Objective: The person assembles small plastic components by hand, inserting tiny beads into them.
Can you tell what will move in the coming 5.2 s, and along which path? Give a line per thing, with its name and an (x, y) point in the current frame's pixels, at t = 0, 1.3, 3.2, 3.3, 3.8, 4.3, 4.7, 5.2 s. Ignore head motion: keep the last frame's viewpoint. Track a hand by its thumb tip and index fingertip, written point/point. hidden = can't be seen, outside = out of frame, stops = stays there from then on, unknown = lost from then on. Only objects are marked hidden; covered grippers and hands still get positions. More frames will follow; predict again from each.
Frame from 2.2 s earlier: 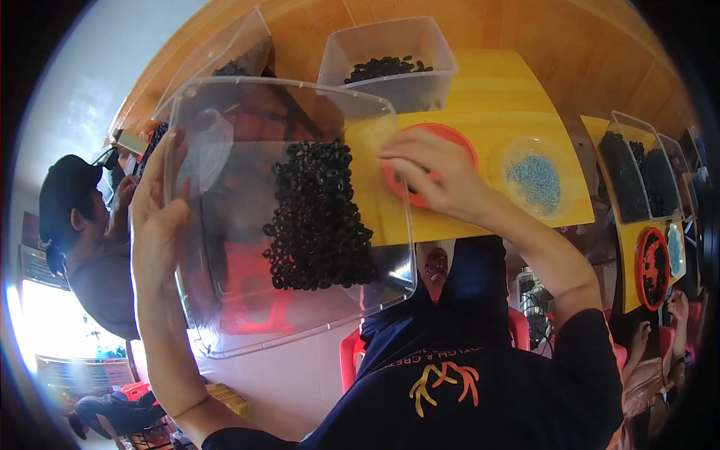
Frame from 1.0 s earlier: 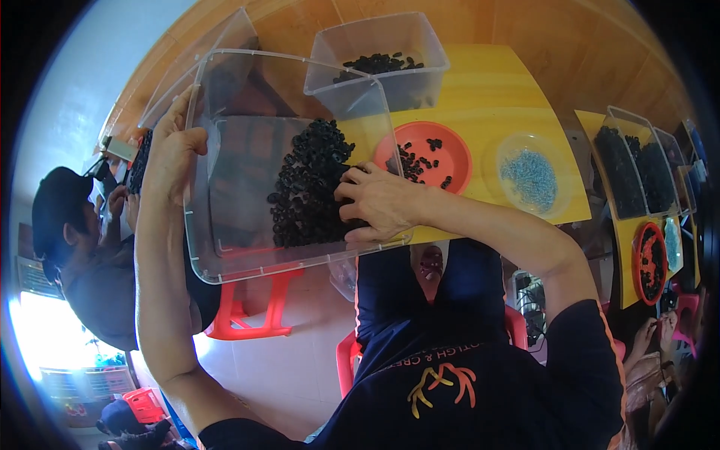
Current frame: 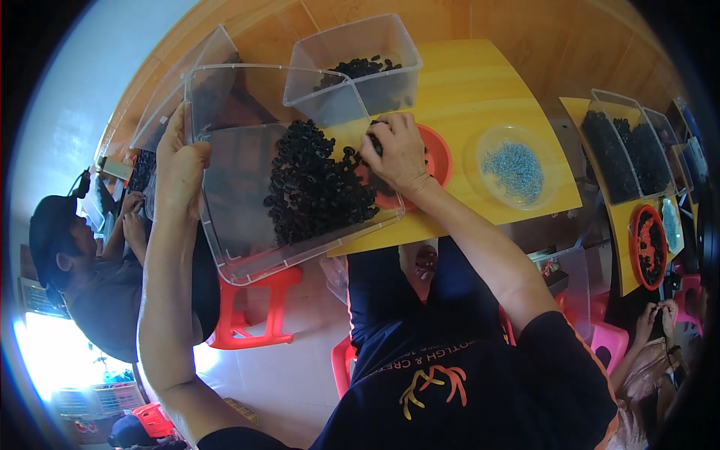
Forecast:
large clear plastic bin of black rings: (290, 171) (292, 172) (277, 199) (278, 201) (279, 199) (283, 201) (280, 201) (282, 175)
small black plastic piece: hidden (477, 154) (477, 154) (477, 154) (477, 154) (461, 142) (430, 132) hidden
left hand: (206, 155)/(196, 99) (207, 154)/(196, 100) (185, 196)/(169, 136) (187, 197)/(171, 136) (188, 196)/(172, 135) (189, 194)/(180, 133) (190, 199)/(180, 134) (179, 167)/(163, 90)
right hand: (367, 138)/(376, 134) (325, 210)/(316, 184) (486, 190)/(488, 188) (489, 186)/(490, 184) (445, 131)/(443, 124) (472, 149)/(472, 148) (439, 143)/(435, 136) (377, 130)/(375, 151)

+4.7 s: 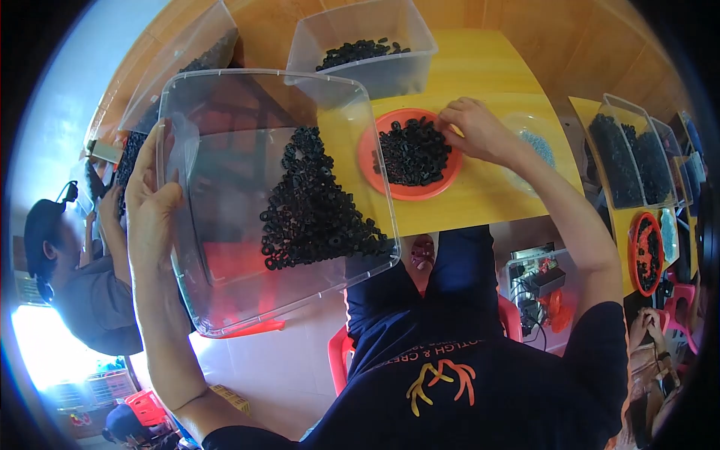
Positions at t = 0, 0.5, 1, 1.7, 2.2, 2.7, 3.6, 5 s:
large clear plastic bin of black rings: (277, 197) (279, 170) (412, 76) (519, 44) (502, 51) (508, 58) stops
small black oval plastic component: hidden hidden hidden hidden hidden (412, 166) (382, 192) (390, 193)
left hand: (176, 201)/(164, 125) (161, 170)/(142, 78) outside (339, 187)/(357, 169) (394, 178)/(402, 170) (414, 171)/(417, 161) (380, 197)/(377, 182) (388, 197)/(381, 188)
right hand: (448, 136)/(444, 128) (387, 122)/(381, 142) (534, 107)/(505, 97) (550, 68)/(537, 76) (528, 56)/(519, 64) (482, 128)/(475, 128) (566, 152)/(565, 149) (514, 163)/(515, 159)

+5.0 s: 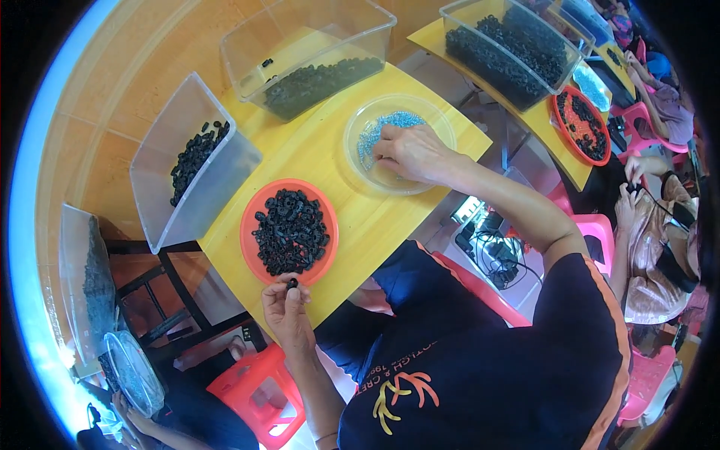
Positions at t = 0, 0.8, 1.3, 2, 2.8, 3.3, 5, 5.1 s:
small black oval plastic component: (292, 283) (300, 283) (311, 258) (332, 265) (322, 308) (316, 309) (292, 298) (294, 296)
tiny blue bead: hidden hidden (364, 175) (333, 264) hidden hidden hidden hidden
left hand: (293, 289)/(283, 285) (302, 290)/(289, 285) (311, 270)/(303, 256) (333, 274)/(323, 261) (322, 315)/(318, 306) (315, 315)/(310, 306) (293, 308)/(288, 296) (293, 306)/(288, 293)
right hand: (385, 161)/(384, 155) (368, 163)/(375, 158) (371, 171)/(367, 177) (343, 265)/(345, 256) (307, 288)/(294, 268) (305, 288)/(292, 266) (304, 300)/(292, 296) (305, 298)/(296, 293)

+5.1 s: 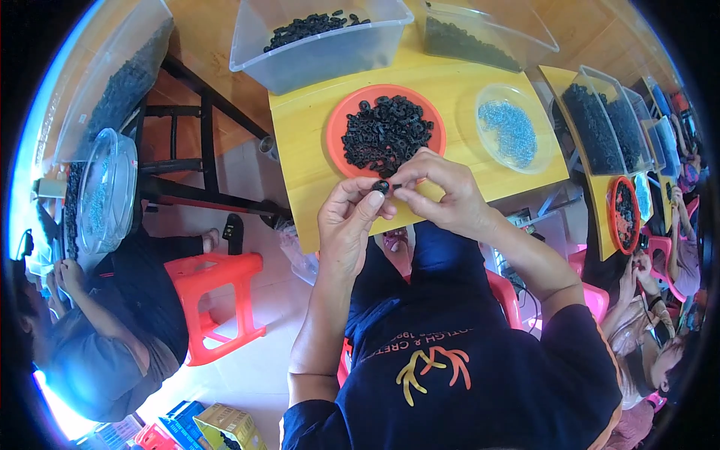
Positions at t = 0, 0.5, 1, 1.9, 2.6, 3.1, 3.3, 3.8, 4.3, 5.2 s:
small black oval plastic component: (380, 187) (386, 187) (394, 202) (410, 243) (400, 215) (394, 212) (401, 201) (404, 198) hidden hidden
left hand: (374, 196)/(373, 181) (381, 196)/(379, 182) (389, 208)/(388, 194) (408, 246)/(409, 238) (395, 218)/(397, 207) (393, 215)/(392, 206) (396, 206)/(393, 194) (403, 207)/(406, 181) (380, 135)/(378, 114) (398, 171)/(394, 160)
right hand: (403, 191)/(396, 181) (406, 177)/(393, 176) (407, 200)/(409, 200) (423, 252)/(435, 244) (414, 219)/(423, 222) (406, 215)/(414, 214) (408, 191)/(405, 212) (420, 178)/(386, 200) (437, 166)/(400, 179) (448, 184)/(434, 190)

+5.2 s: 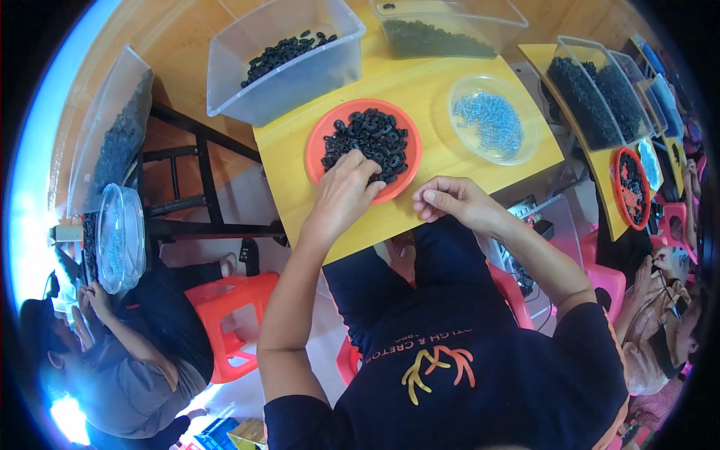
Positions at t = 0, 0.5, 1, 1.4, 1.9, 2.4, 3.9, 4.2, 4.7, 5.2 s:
large clear plastic bin of black rings: (446, 25) (446, 25) (446, 25) (446, 25) (446, 25) (435, 11) (464, 3) (449, 15) (442, 26) (442, 26)
small black oval plastic component: hidden (380, 170) (331, 195) (330, 195) hidden hidden hidden hidden hidden hidden
left hand: (379, 184)/(375, 175) (382, 180)/(379, 167) (334, 200)/(329, 188) (341, 192)/(335, 180) (323, 337)/(335, 327) outside (247, 315)/(255, 315) (307, 234)/(305, 225) (332, 127)/(341, 122) (328, 152)/(329, 137)
right hand: (428, 191)/(416, 198) (413, 181)/(402, 185) (410, 157)/(409, 151) (395, 180)/(395, 172) (426, 83)/(422, 54) (479, 35)/(482, 22) (519, 25)/(530, 21) (499, 35)/(509, 29) (453, 60)/(444, 26) (379, 264)/(372, 256)

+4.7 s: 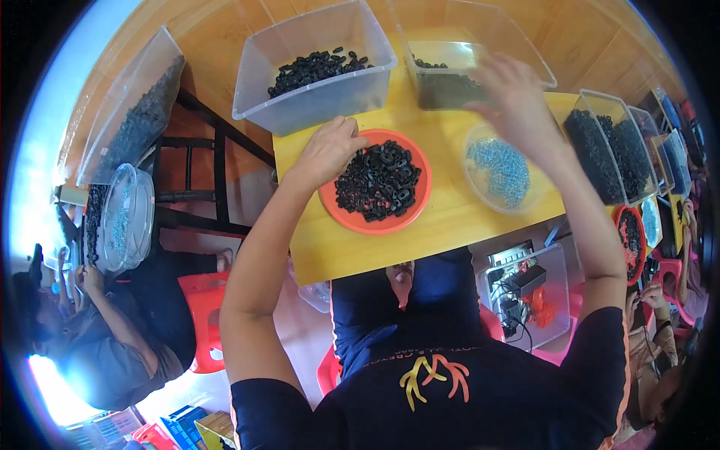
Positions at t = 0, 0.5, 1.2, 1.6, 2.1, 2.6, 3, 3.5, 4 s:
small black oval plastic component: hidden (341, 164) (349, 227) (352, 227) (352, 228) (354, 228) (368, 224) stops
left hand: (351, 149)/(361, 146) (344, 174)/(347, 159) (350, 233)/(344, 219) (352, 234)/(347, 222) (351, 235)/(347, 224) (352, 235)/(349, 224) (366, 229)/(364, 217) stops
right hand: (477, 105)/(475, 72) (375, 289)/(370, 281) (382, 235)/(382, 217) (407, 201)/(402, 170) (496, 176)/(496, 170) (476, 169)/(478, 165) (499, 163)/(498, 157) (487, 179)/(488, 174) (480, 171)/(481, 166)

